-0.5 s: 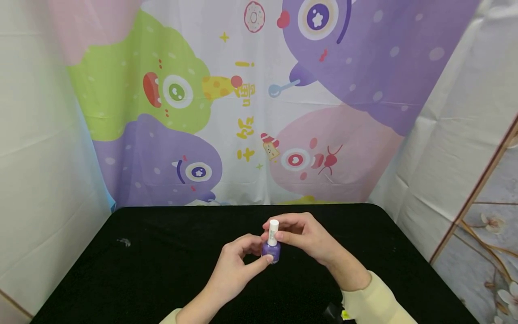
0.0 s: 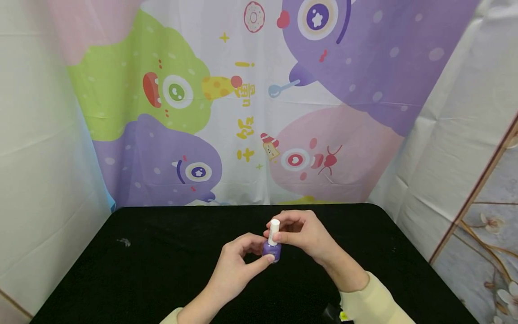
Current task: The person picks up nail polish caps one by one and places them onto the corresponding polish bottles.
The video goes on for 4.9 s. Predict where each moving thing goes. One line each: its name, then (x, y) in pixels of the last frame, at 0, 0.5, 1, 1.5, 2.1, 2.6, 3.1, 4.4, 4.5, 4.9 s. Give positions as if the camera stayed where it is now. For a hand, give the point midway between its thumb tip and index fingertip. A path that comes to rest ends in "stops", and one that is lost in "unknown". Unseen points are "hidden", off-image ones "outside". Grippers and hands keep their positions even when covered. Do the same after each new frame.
purple nail polish bottle: (272, 251) (272, 250) (272, 251) (271, 252) (271, 253) (270, 251) (269, 248) (288, 234) stops
white nail polish cap: (274, 230) (274, 229) (274, 231) (273, 234) (272, 234) (271, 232) (270, 231) (291, 220) (293, 219) (295, 220)
left hand: (269, 245) (269, 245) (269, 245) (269, 247) (269, 247) (268, 245) (267, 243) (249, 230) (246, 229) (236, 234)
right hand: (269, 228) (269, 229) (269, 229) (268, 227) (269, 231) (267, 228) (268, 224) (286, 215) (288, 214) (291, 214)

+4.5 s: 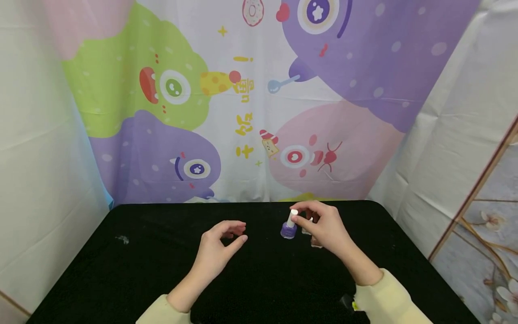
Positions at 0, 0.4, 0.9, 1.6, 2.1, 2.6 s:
purple nail polish bottle: (288, 230) (290, 230) (293, 235) (295, 239) stops
white nail polish cap: (292, 217) (294, 218) (296, 223) (298, 228) stops
left hand: (245, 227) (235, 232) (222, 243) (215, 255) (215, 254) unknown
right hand: (287, 212) (290, 212) (292, 217) (293, 222) (292, 223) unknown

